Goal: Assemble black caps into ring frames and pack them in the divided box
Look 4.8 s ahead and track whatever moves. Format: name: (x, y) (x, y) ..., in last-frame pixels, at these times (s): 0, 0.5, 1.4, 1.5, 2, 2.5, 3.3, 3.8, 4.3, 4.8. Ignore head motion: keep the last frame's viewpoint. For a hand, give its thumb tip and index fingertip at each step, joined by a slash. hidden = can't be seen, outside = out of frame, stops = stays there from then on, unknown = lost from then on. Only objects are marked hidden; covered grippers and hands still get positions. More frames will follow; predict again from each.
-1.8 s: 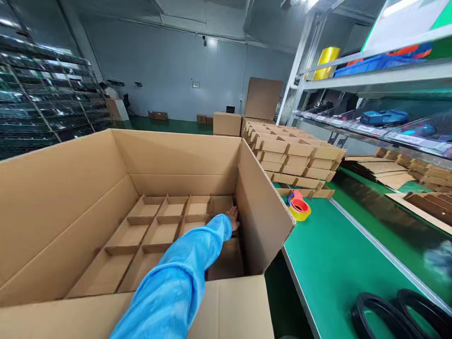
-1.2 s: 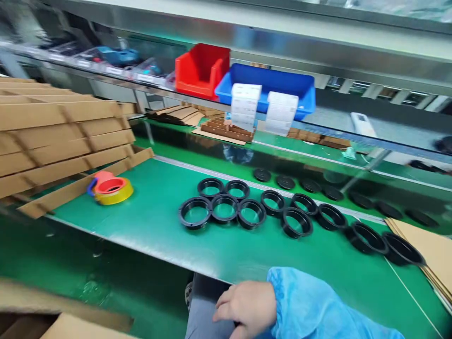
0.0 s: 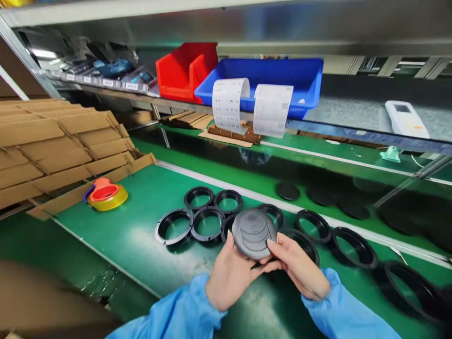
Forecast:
black louvered round cap: (254, 234) (246, 309) (258, 315) (260, 315) (271, 310) (293, 250) (295, 276) stops
black louvered round cap: (287, 191) (287, 191) (287, 191) (287, 191) (287, 191) (287, 191) (287, 191) (268, 188) (223, 306) (221, 328)
left hand: (233, 233)/(256, 233) (222, 279)/(255, 289) (237, 280)/(269, 293) (238, 279)/(269, 291) (258, 278)/(284, 287) (267, 277)/(271, 279) (258, 281)/(260, 287) (250, 272)/(255, 269) (204, 264)/(232, 263) (201, 279)/(230, 274)
right hand: (267, 237)/(263, 244) (268, 308)/(256, 290) (293, 310)/(269, 300) (293, 313)/(270, 296) outside/(271, 285) (282, 263)/(297, 232) (286, 190)/(287, 193) (272, 190)/(276, 199) (247, 298)/(241, 277) (242, 305)/(226, 300)

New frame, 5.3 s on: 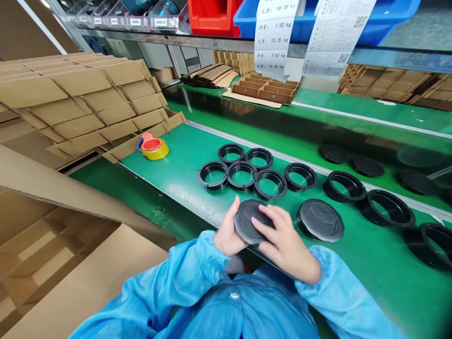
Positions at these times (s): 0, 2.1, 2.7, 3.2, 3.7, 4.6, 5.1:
black louvered round cap: (254, 222) (269, 205) stops
black louvered round cap: (333, 153) (309, 138) (246, 220) (248, 226) (244, 220) (243, 174) (237, 191)
left hand: (240, 198)/(262, 208) (242, 190)/(243, 197) (227, 193)/(250, 196) (225, 200)/(250, 198) (223, 195)/(246, 196) (220, 180)/(229, 183) (208, 178)/(210, 181)
right hand: (261, 240)/(254, 217) (308, 140)/(313, 145) (268, 214)/(262, 203) (264, 216)/(247, 214) (268, 203)/(251, 207) (233, 190)/(240, 160) (229, 202)/(233, 176)

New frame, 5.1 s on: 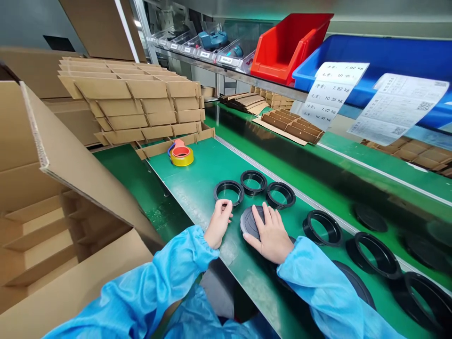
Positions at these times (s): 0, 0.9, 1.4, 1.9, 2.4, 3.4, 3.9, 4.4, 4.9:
black louvered round cap: (254, 223) (255, 231) (258, 229) (268, 229) stops
black louvered round cap: (370, 218) (363, 214) (345, 194) (248, 229) (238, 243) (229, 231) (231, 192) (228, 204) (236, 203)
black ring frame: (229, 194) (229, 194) (229, 194) (229, 194) (229, 194) (229, 194) (229, 194) (229, 194) (229, 206)
left hand: (231, 203)/(231, 205) (261, 251)/(268, 228) (259, 240)/(269, 225) (235, 214)/(260, 221) (217, 225)/(247, 234) (208, 210)/(233, 217) (189, 205)/(203, 211) (176, 203)/(185, 203) (235, 218)/(232, 191)
right hand: (244, 235)/(255, 206) (370, 197)/(375, 201) (360, 184)/(366, 200) (274, 244)/(267, 240) (248, 246)/(235, 238) (209, 263)/(215, 221) (216, 203)/(221, 176) (208, 189)/(218, 171) (234, 197)/(234, 186)

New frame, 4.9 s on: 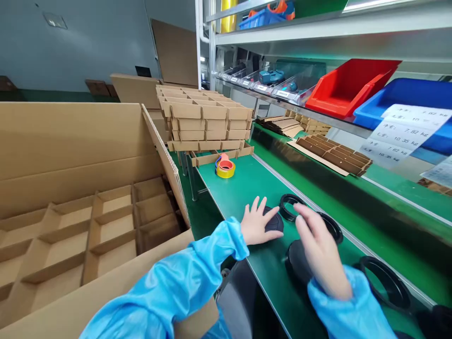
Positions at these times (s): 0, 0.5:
black louvered round cap: (271, 222) (269, 232)
black ring frame: (267, 224) (266, 236)
left hand: (283, 239)/(278, 210) (271, 258)/(268, 211)
right hand: (300, 220)/(295, 208) (277, 250)/(273, 235)

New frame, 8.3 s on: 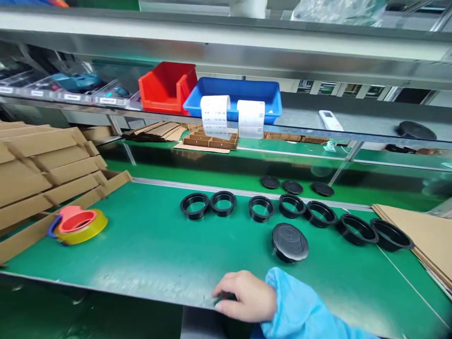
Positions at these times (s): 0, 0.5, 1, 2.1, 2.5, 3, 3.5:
black louvered round cap: (270, 182) (270, 182) (265, 171) (223, 290) (223, 283) (219, 277) (223, 260)
black ring frame: (195, 205) (195, 205) (195, 205) (195, 205) (195, 205) (195, 205) (194, 216)
right hand: (216, 314)/(209, 303) (272, 176)/(274, 178) (265, 169)/(268, 173) (235, 269)/(221, 274) (241, 254)/(223, 264) (219, 306)/(215, 252) (223, 278)/(220, 237)

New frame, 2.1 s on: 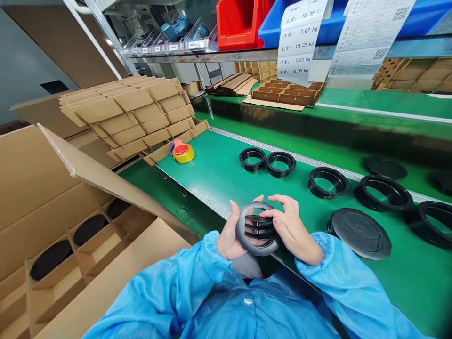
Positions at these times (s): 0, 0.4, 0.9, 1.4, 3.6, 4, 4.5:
black louvered round cap: (259, 228) (261, 223) (258, 217) (265, 207) outside (4, 302) outside
left hand: (233, 200)/(261, 199) (236, 195)/(265, 199) (246, 188)/(266, 198) (243, 161)/(242, 162) outside (31, 283)/(17, 286) (17, 287)/outside
right hand: (274, 218)/(260, 216) (285, 210)/(264, 210) (253, 236)/(259, 198) (262, 221)/(267, 188) unknown

